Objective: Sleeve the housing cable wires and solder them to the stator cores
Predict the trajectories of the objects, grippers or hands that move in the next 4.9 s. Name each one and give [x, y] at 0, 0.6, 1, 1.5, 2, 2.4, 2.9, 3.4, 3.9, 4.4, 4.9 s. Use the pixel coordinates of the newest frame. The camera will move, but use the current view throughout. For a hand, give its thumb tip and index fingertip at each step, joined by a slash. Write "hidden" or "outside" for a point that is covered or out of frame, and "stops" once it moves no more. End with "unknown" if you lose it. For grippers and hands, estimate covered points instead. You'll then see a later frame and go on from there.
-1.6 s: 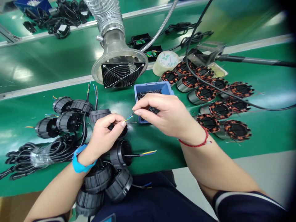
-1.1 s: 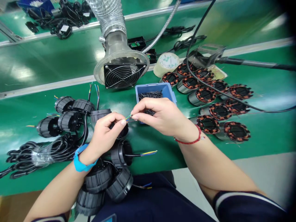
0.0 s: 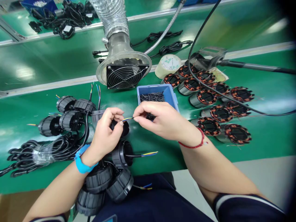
black round housing with cable wires: [121, 129] [123, 130] [114, 113] stops
black round housing with cable wires: [122, 154] [122, 154] [122, 154] [126, 146] [125, 137] [126, 137] [126, 137] stops
small black sleeves: hidden hidden hidden hidden [150, 97] [145, 111] [144, 112] [139, 117] [144, 111] [137, 115] [137, 116]
left hand: [121, 122]/[123, 114] [124, 124]/[126, 105] [111, 112]/[104, 95] [136, 136]/[139, 133] [130, 124]/[132, 124] [130, 123]/[131, 124] [130, 124]/[131, 125] [132, 126]/[129, 127] [132, 125]/[128, 127] [130, 122]/[129, 125] [130, 122]/[128, 127]
right hand: [137, 117]/[136, 121] [131, 122]/[129, 124] [145, 112]/[142, 105] [145, 104]/[143, 107] [148, 99]/[150, 100] [145, 112]/[148, 111] [145, 113]/[147, 112] [141, 117]/[142, 119] [145, 111]/[147, 113] [141, 116]/[140, 120] [135, 112]/[136, 108]

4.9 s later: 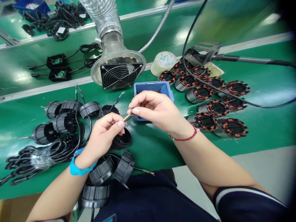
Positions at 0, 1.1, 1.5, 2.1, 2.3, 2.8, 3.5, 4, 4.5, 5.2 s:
black round housing with cable wires: [122, 139] [121, 137] [120, 137] [115, 124] [117, 127] [115, 134] stops
black round housing with cable wires: [101, 171] [101, 171] [101, 171] [101, 171] [101, 171] [98, 163] [97, 147] [94, 149] stops
small black sleeves: hidden hidden hidden hidden hidden hidden [142, 91] [119, 116] stops
left hand: [125, 122]/[124, 127] [124, 127]/[126, 128] [120, 123]/[121, 125] [114, 108]/[114, 109] [110, 112]/[108, 107] [120, 179]/[116, 181] [114, 127]/[114, 125] [113, 126]/[116, 131] [114, 127]/[116, 134] [114, 127]/[113, 132]
right hand: [129, 111]/[130, 107] [137, 119]/[136, 122] [132, 117]/[127, 106] [141, 105]/[140, 101] [141, 102]/[139, 101] [141, 100]/[140, 103] [144, 89]/[141, 90] [119, 109]/[123, 111] [117, 114]/[121, 115] [119, 112]/[121, 113]

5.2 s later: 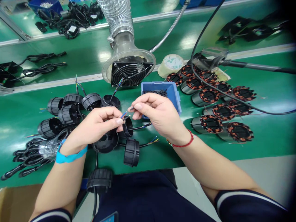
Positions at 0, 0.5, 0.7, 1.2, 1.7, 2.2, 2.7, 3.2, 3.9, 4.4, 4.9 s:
black round housing with cable wires: [106, 140] [106, 141] [106, 141] [106, 142] [107, 141] [109, 140] [108, 139] [100, 119] [103, 123] hidden hidden
black round housing with cable wires: [131, 152] [131, 152] [131, 152] [131, 152] [131, 152] [131, 152] [131, 152] [131, 152] [132, 161] [133, 146] [123, 145]
small black sleeves: [131, 110] [127, 115] [132, 110] [128, 118] [123, 121] [127, 122] [126, 126] hidden hidden hidden hidden
left hand: [124, 121]/[122, 125] [124, 121]/[122, 127] [125, 122]/[122, 129] [126, 125]/[122, 132] [117, 130]/[119, 130] [121, 131]/[120, 131] [126, 128]/[122, 132] [97, 104]/[97, 108] [151, 153]/[151, 145] [142, 128]/[144, 132] [126, 117]/[130, 115]
right hand: [132, 105]/[133, 107] [126, 114]/[127, 117] [131, 106]/[130, 109] [126, 113]/[127, 118] [125, 120]/[125, 121] [128, 119]/[130, 122] [129, 124]/[128, 129] [148, 104]/[145, 98] [152, 98]/[150, 97] [158, 91]/[154, 93] [159, 91]/[158, 91]

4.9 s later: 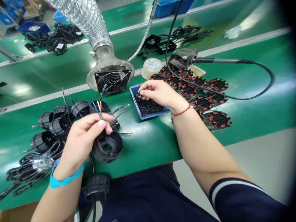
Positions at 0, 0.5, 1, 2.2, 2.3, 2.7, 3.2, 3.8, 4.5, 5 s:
black round housing with cable wires: [108, 146] [117, 144] [117, 143] [117, 145] [117, 145] [117, 145] [117, 145] [118, 146] [116, 143] [118, 142]
small black sleeves: [139, 93] [128, 113] [131, 117] [123, 113] [122, 114] [121, 114] [126, 109] [124, 120] [118, 117] [116, 117]
left hand: [108, 121]/[113, 119] [121, 125]/[123, 131] [120, 124]/[121, 129] [119, 126]/[119, 136] [118, 126]/[120, 135] [118, 125]/[120, 134] [119, 126]/[119, 136] [122, 130]/[121, 141] [116, 123]/[117, 130] [114, 129]/[114, 132]
right hand: [141, 94]/[139, 94] [127, 117]/[127, 116] [132, 118]/[130, 121] [121, 113]/[123, 111] [121, 113]/[123, 112] [121, 114]/[124, 115] [126, 109]/[125, 110] [125, 117]/[124, 120] [122, 116]/[116, 108] [113, 121]/[115, 119]

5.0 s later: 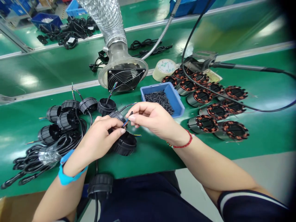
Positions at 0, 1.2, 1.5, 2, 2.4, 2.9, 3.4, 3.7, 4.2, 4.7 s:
black round housing with cable wires: [100, 186] [100, 186] [101, 186] [110, 153] [111, 154] [113, 158] stops
small black sleeves: hidden hidden hidden hidden [147, 92] [130, 128] [131, 128] [127, 132] [129, 123] [125, 130]
left hand: [124, 129]/[123, 132] [76, 187]/[86, 177] outside/[107, 214] [120, 145]/[119, 151] [119, 131]/[120, 127] [122, 136]/[123, 142] [122, 136]/[123, 142] [120, 133]/[118, 141] [121, 134]/[120, 144] [121, 136]/[121, 147]
right hand: [125, 121]/[127, 120] [145, 105]/[145, 104] [145, 102]/[144, 102] [146, 97]/[142, 99] [146, 91]/[145, 94] [131, 127]/[129, 129] [132, 127]/[129, 130] [129, 133]/[127, 136] [128, 126]/[129, 128] [131, 128]/[127, 133]

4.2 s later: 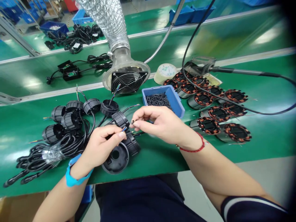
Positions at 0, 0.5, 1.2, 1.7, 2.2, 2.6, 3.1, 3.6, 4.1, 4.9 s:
black round housing with cable wires: [116, 158] [115, 158] [115, 159] [115, 159] [115, 160] [115, 160] [114, 160] [113, 163] [112, 164] [117, 160]
small black sleeves: [133, 122] [129, 128] [128, 130] [127, 130] [126, 131] [125, 132] hidden hidden hidden hidden
left hand: [124, 133]/[123, 143] [125, 134]/[125, 145] [126, 134]/[123, 147] [125, 136]/[122, 148] [125, 136]/[121, 149] [125, 136]/[120, 150] [126, 137]/[120, 150] [125, 140]/[122, 152] [126, 144]/[125, 149] [124, 147]/[120, 153]
right hand: [132, 124]/[133, 126] [135, 126]/[131, 131] [134, 128]/[130, 134] [127, 128]/[127, 130] [126, 128]/[128, 132] [127, 128]/[127, 134] [139, 114]/[137, 115] [126, 145]/[119, 139] [126, 147]/[122, 145] [123, 146]/[122, 153]

